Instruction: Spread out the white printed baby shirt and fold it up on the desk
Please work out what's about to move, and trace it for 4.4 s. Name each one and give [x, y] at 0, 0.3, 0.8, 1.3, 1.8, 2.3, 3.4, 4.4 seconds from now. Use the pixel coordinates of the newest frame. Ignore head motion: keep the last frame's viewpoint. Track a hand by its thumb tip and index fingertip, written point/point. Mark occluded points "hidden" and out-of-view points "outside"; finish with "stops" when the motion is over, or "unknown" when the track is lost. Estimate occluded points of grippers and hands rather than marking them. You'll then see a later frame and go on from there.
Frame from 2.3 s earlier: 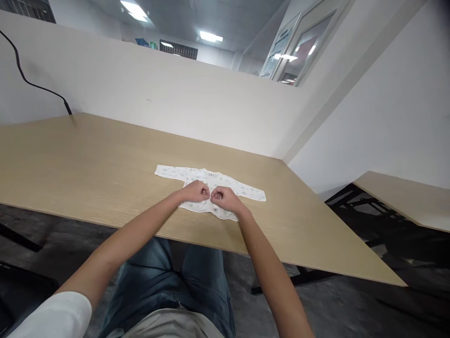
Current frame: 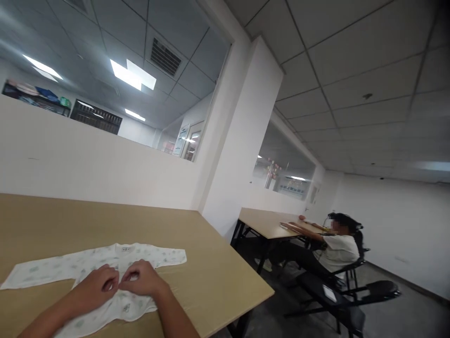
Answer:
white printed baby shirt: [115, 282] [113, 283] [118, 284] [117, 284] [120, 264] [116, 248] [111, 279] [114, 275]
left hand: [110, 287]/[107, 291] [110, 288]/[108, 291] [85, 269]/[87, 263] [31, 272]/[36, 264] [40, 238]/[41, 238] [24, 232]/[25, 231] [54, 269]/[60, 256] [92, 265]/[91, 259]
right hand: [112, 291]/[118, 287] [116, 289]/[117, 288] [143, 262]/[142, 257] [168, 253]/[169, 251] [174, 232]/[175, 232] [177, 231]/[178, 232] [175, 263]/[174, 262] [147, 247]/[146, 247]

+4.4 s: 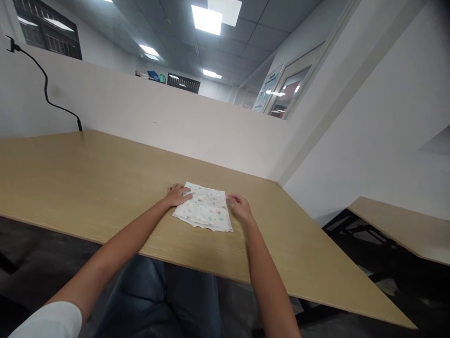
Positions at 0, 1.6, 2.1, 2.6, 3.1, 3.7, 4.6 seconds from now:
white printed baby shirt: [205, 207] [195, 214] [199, 213] [198, 220] [197, 221] [204, 198] [203, 200]
right hand: [228, 197]/[227, 197] [218, 204]/[217, 199] [223, 204]/[223, 193] [249, 191]/[235, 193] [216, 215]/[218, 217] [222, 212]/[218, 211] [205, 212]/[208, 214]

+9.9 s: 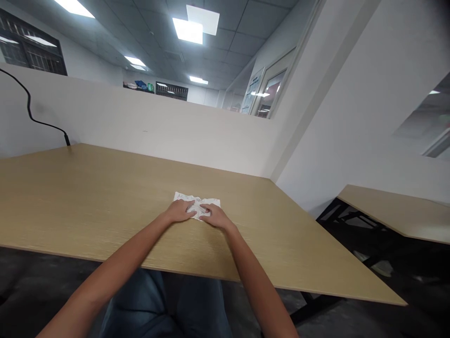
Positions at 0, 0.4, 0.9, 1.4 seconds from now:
left hand: [195, 213]/[195, 204] [196, 213]/[192, 213] [197, 213]/[198, 207] [197, 214]/[198, 208]

